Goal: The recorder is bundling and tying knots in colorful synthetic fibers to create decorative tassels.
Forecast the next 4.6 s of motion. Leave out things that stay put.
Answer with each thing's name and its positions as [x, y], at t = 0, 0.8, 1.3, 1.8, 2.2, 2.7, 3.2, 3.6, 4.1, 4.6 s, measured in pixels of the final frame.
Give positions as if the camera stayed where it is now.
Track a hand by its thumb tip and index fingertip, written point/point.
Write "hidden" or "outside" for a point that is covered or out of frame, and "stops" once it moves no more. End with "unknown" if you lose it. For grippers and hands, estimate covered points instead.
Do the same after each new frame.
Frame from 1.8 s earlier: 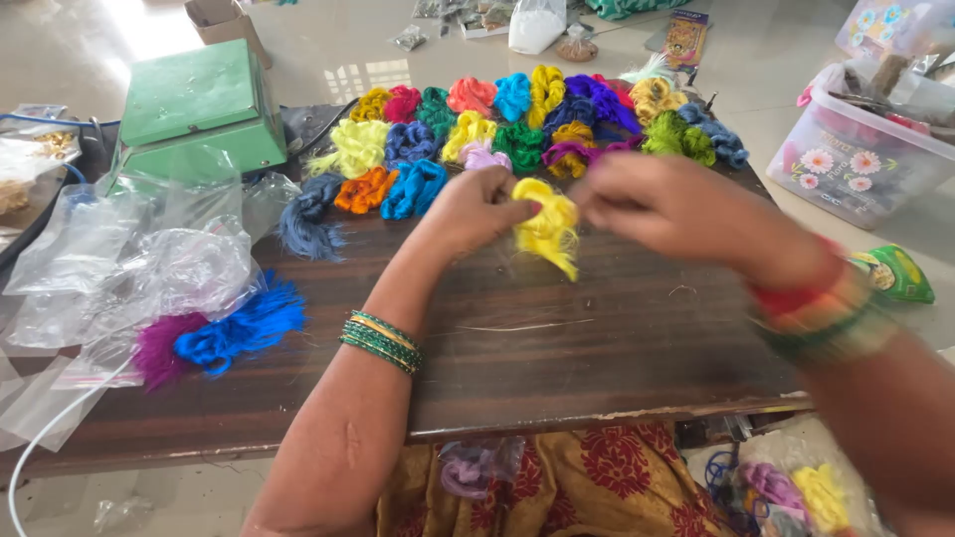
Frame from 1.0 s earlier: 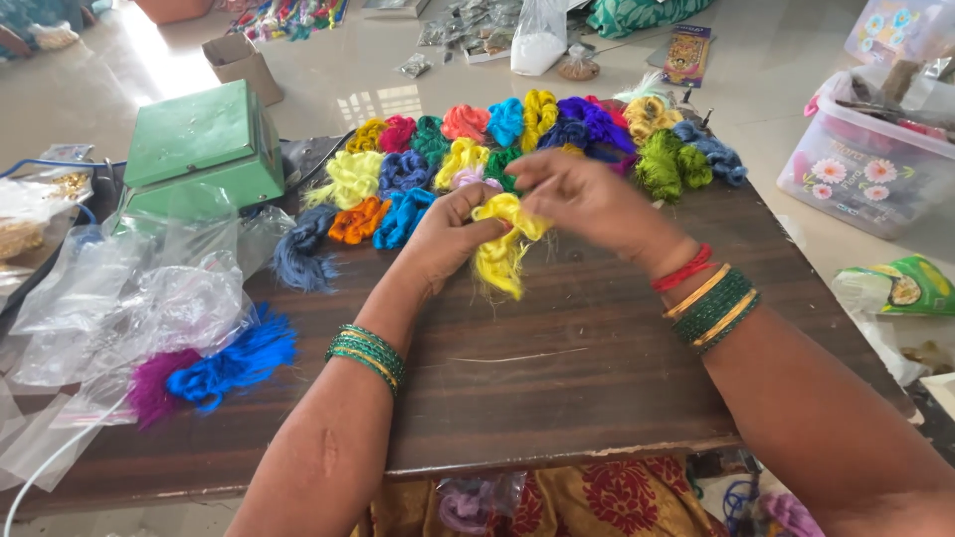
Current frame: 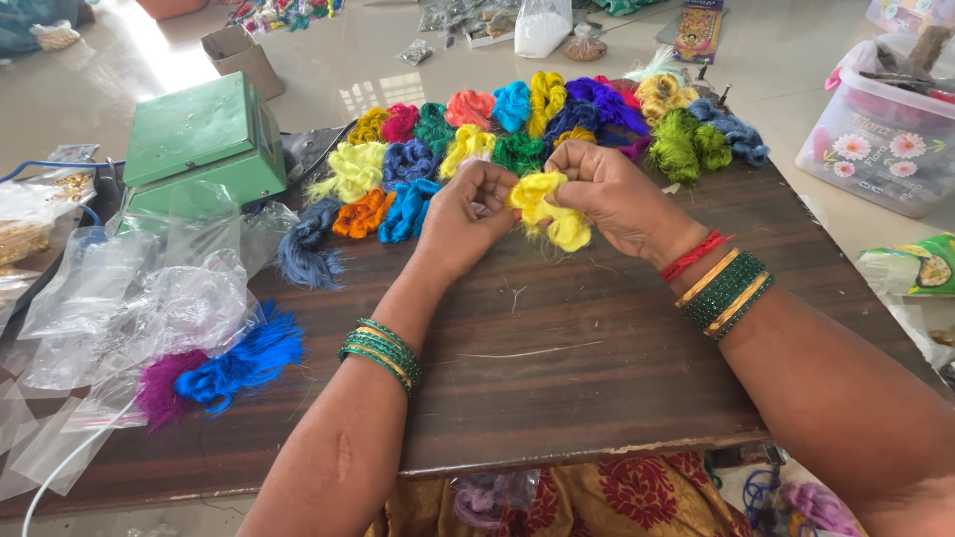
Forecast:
yellow fiber bundle: [548, 210] [539, 177] [516, 213] [508, 187] [533, 197] [541, 223] [531, 188] [519, 198] [517, 217] [525, 224]
left hand: [519, 215]/[508, 184] [482, 168]/[485, 167] [479, 164]/[476, 160] [485, 164]/[495, 165] [488, 216]/[482, 191] [532, 221]/[530, 191] [525, 209]/[516, 174] [529, 224]/[518, 176] [515, 197]/[508, 184] [521, 203]/[510, 198]
right hand: [553, 191]/[546, 176] [577, 185]/[567, 167] [556, 171]/[549, 161] [540, 181]/[529, 175] [596, 185]/[586, 172] [555, 223]/[538, 214] [588, 173]/[560, 138] [535, 203]/[535, 192] [529, 202]/[531, 186] [537, 206]/[539, 193]

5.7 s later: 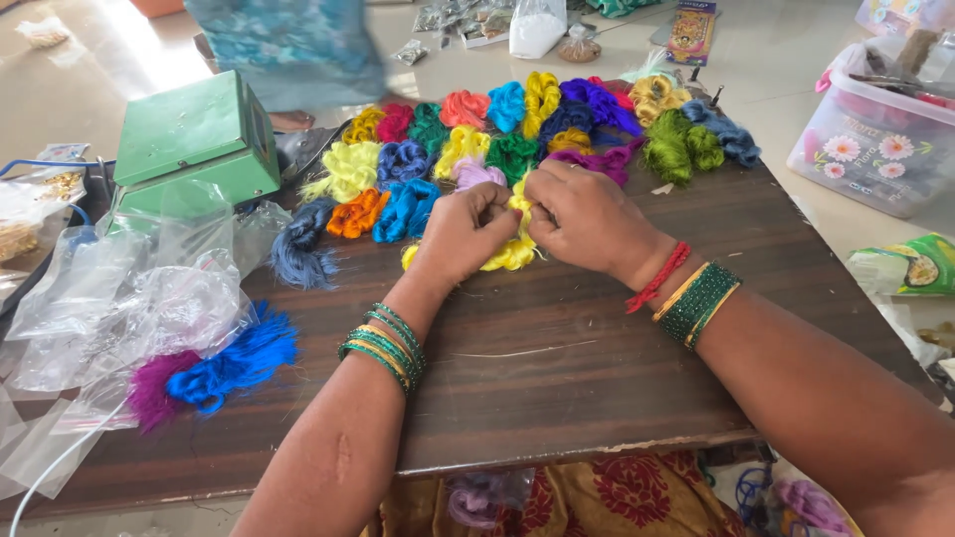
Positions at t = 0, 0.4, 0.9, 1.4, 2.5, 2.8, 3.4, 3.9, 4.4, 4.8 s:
yellow fiber bundle: [518, 242] [518, 242] [515, 246] [510, 254] [516, 232] [521, 215] [523, 220] [520, 229] [510, 206] [516, 214]
left hand: [515, 216]/[505, 204] [505, 213]/[504, 205] [508, 209]/[497, 208] [505, 207]/[495, 209] [506, 206]/[505, 209] [506, 197]/[507, 197] [512, 201]/[505, 197] [510, 198]/[500, 202] [489, 177]/[490, 179] [500, 182]/[497, 180]
right hand: [535, 211]/[539, 199] [533, 214]/[539, 202] [522, 213]/[522, 198] [524, 215]/[522, 204] [523, 209]/[525, 195] [540, 184]/[543, 175] [535, 198]/[533, 189] [520, 201]/[516, 187] [545, 181]/[537, 174] [519, 207]/[520, 193]

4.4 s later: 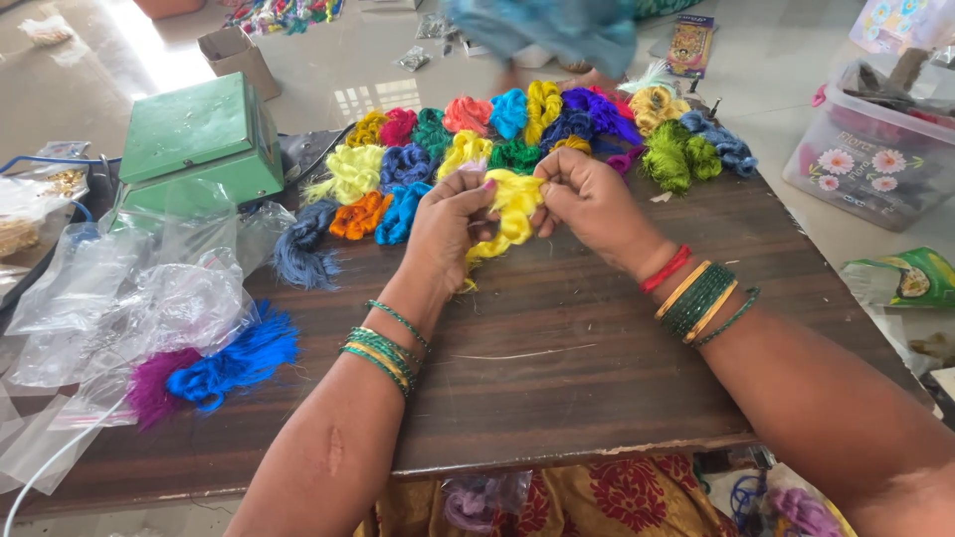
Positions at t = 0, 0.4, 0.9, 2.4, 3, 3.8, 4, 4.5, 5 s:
yellow fiber bundle: [512, 210] [518, 219] [511, 198] [535, 222] [532, 229] [524, 228] [527, 229] [529, 218] [520, 225]
left hand: [492, 182]/[492, 184] [503, 187]/[500, 185] [485, 178]/[484, 176] [521, 221]/[512, 174] [522, 222]/[511, 211] [503, 213]/[494, 210] [514, 213]/[508, 216] [506, 188]/[503, 192] [471, 168]/[480, 163]
right hand: [547, 186]/[539, 180] [522, 212]/[522, 198] [547, 186]/[543, 183] [558, 180]/[527, 160] [543, 219]/[539, 208] [534, 225]/[511, 204] [528, 220]/[522, 202] [543, 202]/[534, 195] [548, 231]/[511, 221]

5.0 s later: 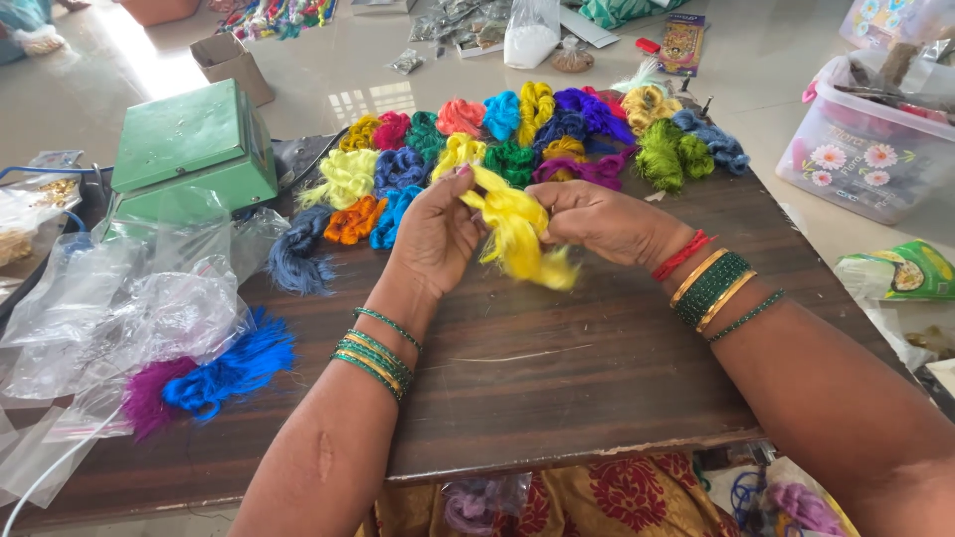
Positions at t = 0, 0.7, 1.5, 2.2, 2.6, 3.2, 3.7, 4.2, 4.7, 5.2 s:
yellow fiber bundle: [516, 227] [503, 190] [520, 195] [554, 171] [542, 232] [521, 218] [533, 230] [529, 234] [520, 224] [525, 234]
left hand: [466, 170]/[475, 164] [358, 162]/[392, 163] [518, 209]/[502, 184] [513, 202]/[505, 186] [510, 212]/[507, 179] [513, 216]/[508, 185] [520, 218]/[494, 203] [504, 217]/[486, 207] [503, 219]/[501, 194] [509, 209]/[501, 203]
right hand: [544, 232]/[508, 222] [596, 172]/[590, 157] [550, 175]/[544, 151] [615, 114]/[641, 83] [560, 150]/[544, 159] [530, 207]/[534, 194] [535, 192]/[520, 190] [527, 210]/[521, 200] [537, 198]/[539, 189] [536, 199]/[536, 189]

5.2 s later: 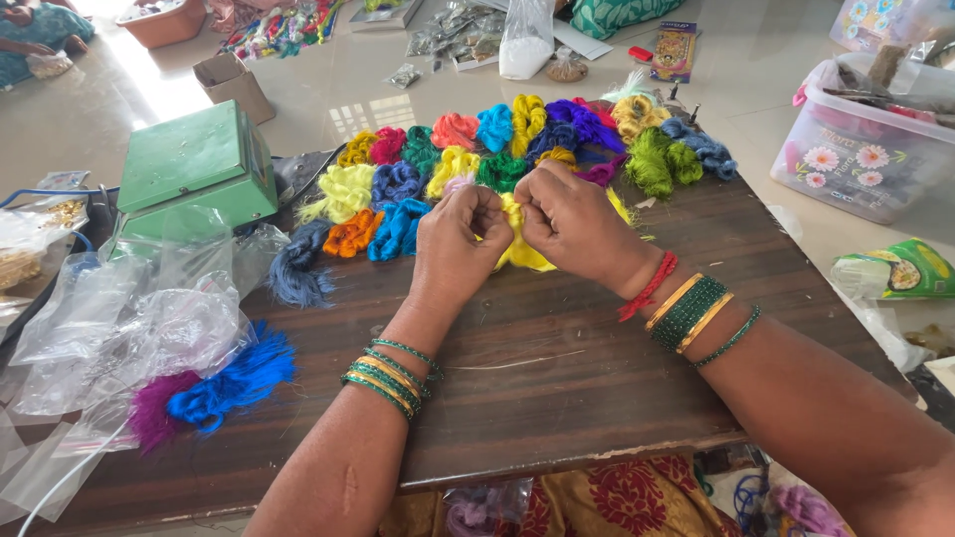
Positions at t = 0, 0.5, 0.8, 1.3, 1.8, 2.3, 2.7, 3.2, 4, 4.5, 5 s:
yellow fiber bundle: [518, 242] [515, 241] [513, 245] [514, 247] [512, 239] [516, 241] [516, 248] [522, 246] [519, 229] [522, 222] [515, 216]
left hand: [502, 217]/[494, 212] [490, 220]/[499, 212] [499, 223]/[500, 218] [496, 223]/[501, 213] [490, 210]/[494, 210] [501, 216]/[501, 220] [503, 218]/[497, 225] [506, 212]/[505, 218] [499, 203]/[494, 213] [498, 204]/[493, 211] [474, 195]/[470, 203]
right hand: [527, 207]/[527, 198] [526, 220]/[522, 210] [526, 222]/[520, 215] [525, 227]/[519, 217] [525, 216]/[521, 211] [522, 219]/[513, 212] [517, 220]/[511, 210] [520, 218]/[524, 206] [540, 183]/[522, 171] [535, 189]/[529, 178] [532, 215]/[519, 200]

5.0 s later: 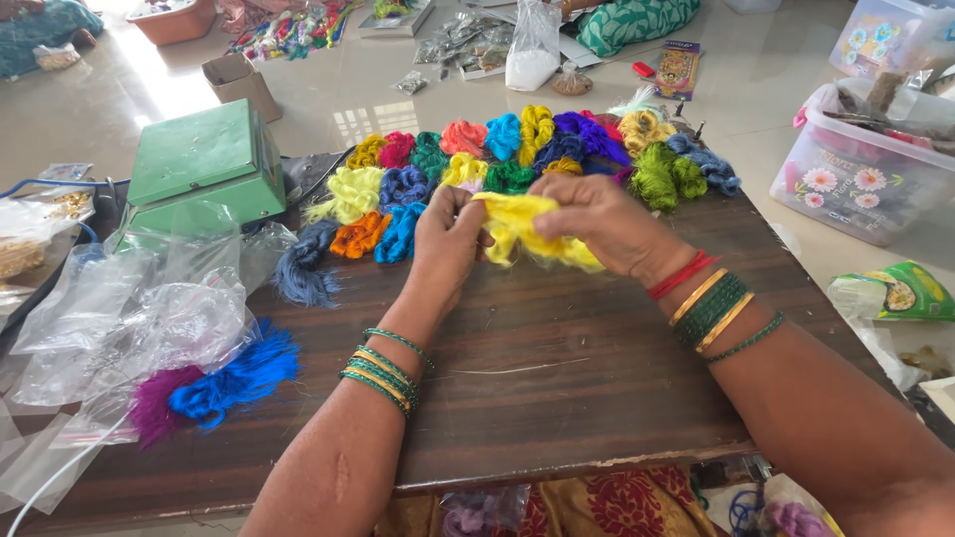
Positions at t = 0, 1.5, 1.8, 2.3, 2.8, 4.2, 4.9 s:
yellow fiber bundle: [522, 224] [543, 197] [559, 188] [565, 162] [562, 177] [544, 336] [567, 308]
left hand: [482, 202]/[477, 210] [522, 240]/[520, 213] [482, 213]/[485, 188] [420, 175]/[420, 164] [363, 159]/[358, 151] [347, 360]/[345, 356] [347, 369]/[343, 363]
right hand: [540, 223]/[527, 208] [564, 188]/[533, 131] [590, 166]/[585, 136] [686, 118]/[660, 111] [844, 97]/[859, 91] [464, 345]/[428, 281] [821, 238]/[793, 219]

